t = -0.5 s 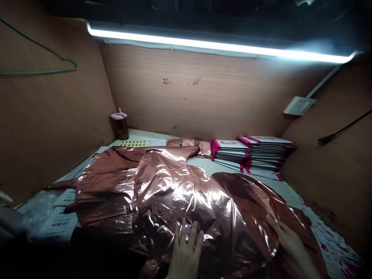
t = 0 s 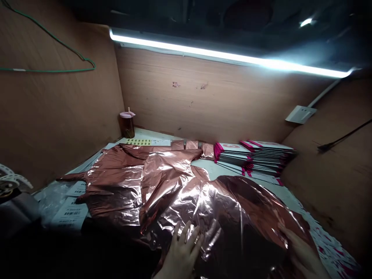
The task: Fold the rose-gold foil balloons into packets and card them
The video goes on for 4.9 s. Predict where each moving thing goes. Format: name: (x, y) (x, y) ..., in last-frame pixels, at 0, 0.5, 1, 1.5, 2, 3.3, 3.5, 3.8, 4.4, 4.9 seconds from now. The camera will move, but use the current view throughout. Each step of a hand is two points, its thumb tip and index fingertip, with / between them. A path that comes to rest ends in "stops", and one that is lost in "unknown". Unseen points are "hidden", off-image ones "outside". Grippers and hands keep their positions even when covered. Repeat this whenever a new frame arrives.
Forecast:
rose-gold foil balloon: (203, 217) (176, 200) (176, 203) (172, 208) (169, 198) (175, 210) (178, 210) (179, 213) (183, 210) (179, 210)
left hand: (198, 261)/(204, 234) (200, 255)/(206, 243) (196, 253)/(196, 243) (149, 273)/(145, 245) (141, 207)/(136, 218) (139, 228)/(144, 228) (144, 222)/(144, 223) (138, 244)/(140, 247) (151, 200)/(153, 195) (177, 223)/(176, 203)
right hand: (276, 226)/(276, 224) (182, 157)/(184, 164) (202, 205)/(194, 202) (206, 231)/(188, 219) (195, 200)/(196, 208) (206, 239)/(201, 234) (206, 227)/(200, 222) (207, 255)/(195, 257) (208, 213)/(205, 210) (178, 231)/(175, 210)

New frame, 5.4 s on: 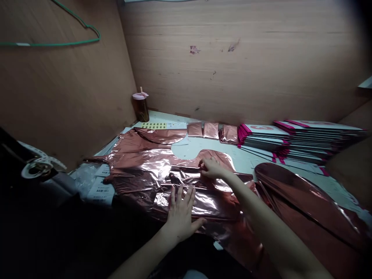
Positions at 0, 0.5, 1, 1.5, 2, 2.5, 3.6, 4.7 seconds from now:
rose-gold foil balloon: (198, 198) (192, 206) (199, 205) (196, 205) (198, 225) (200, 202) (210, 223) (205, 207)
left hand: (206, 220)/(196, 190) (177, 210)/(170, 199) (192, 201)/(195, 186) (194, 192)/(196, 178) (187, 244)/(200, 227) (186, 216)/(190, 214) (195, 223)/(201, 220) (195, 201)/(199, 197)
right hand: (201, 167)/(201, 166) (205, 221)/(197, 214) (212, 227)/(203, 214) (196, 248)/(189, 216) (222, 245)/(199, 229) (214, 220)/(208, 225) (221, 238)/(212, 222) (199, 199)/(204, 183)

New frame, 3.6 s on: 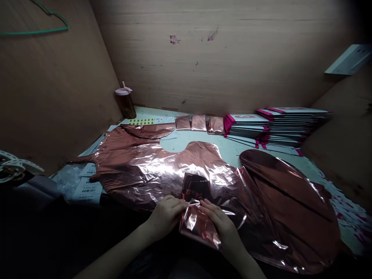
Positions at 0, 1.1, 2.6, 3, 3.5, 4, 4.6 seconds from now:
rose-gold foil balloon: (196, 208) (194, 195) (201, 125) stops
rose-gold foil balloon: (215, 178) (215, 178) hidden (160, 160) (139, 163) (150, 164) (155, 160)
left hand: (184, 210)/(190, 207) (184, 190)/(188, 187) unknown
right hand: (208, 220)/(200, 207) (189, 189)/(193, 174) (194, 125)/(194, 122) (170, 133)/(172, 132) (143, 121)/(145, 119) (152, 115)/(152, 121) (150, 118)/(154, 124)

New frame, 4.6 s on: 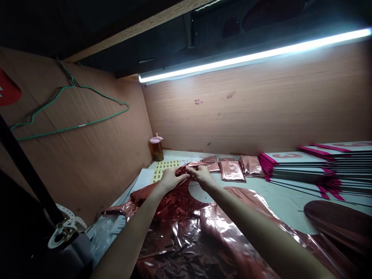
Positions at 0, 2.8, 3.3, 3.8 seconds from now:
rose-gold foil balloon: (201, 229) (284, 278) (274, 278) (262, 268)
left hand: (188, 176)/(186, 172) outside/(267, 276) outside outside

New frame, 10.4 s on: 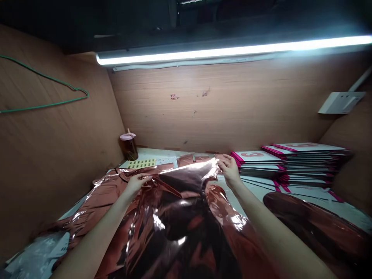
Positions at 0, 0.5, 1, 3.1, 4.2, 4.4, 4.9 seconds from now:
rose-gold foil balloon: (180, 221) (206, 234) (216, 266) outside (161, 260) (156, 260) outside
left hand: (153, 178)/(150, 178) (147, 197)/(130, 189) unknown

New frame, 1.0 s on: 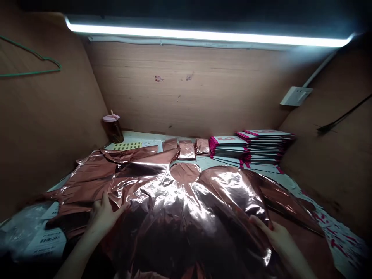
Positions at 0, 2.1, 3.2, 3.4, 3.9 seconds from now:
rose-gold foil balloon: (186, 217) (170, 223) (143, 214) (139, 213) (146, 224)
right hand: (250, 214)/(254, 220) (247, 201)/(245, 206) (175, 217)/(163, 210) (179, 225)/(163, 211) (183, 227)/(175, 226)

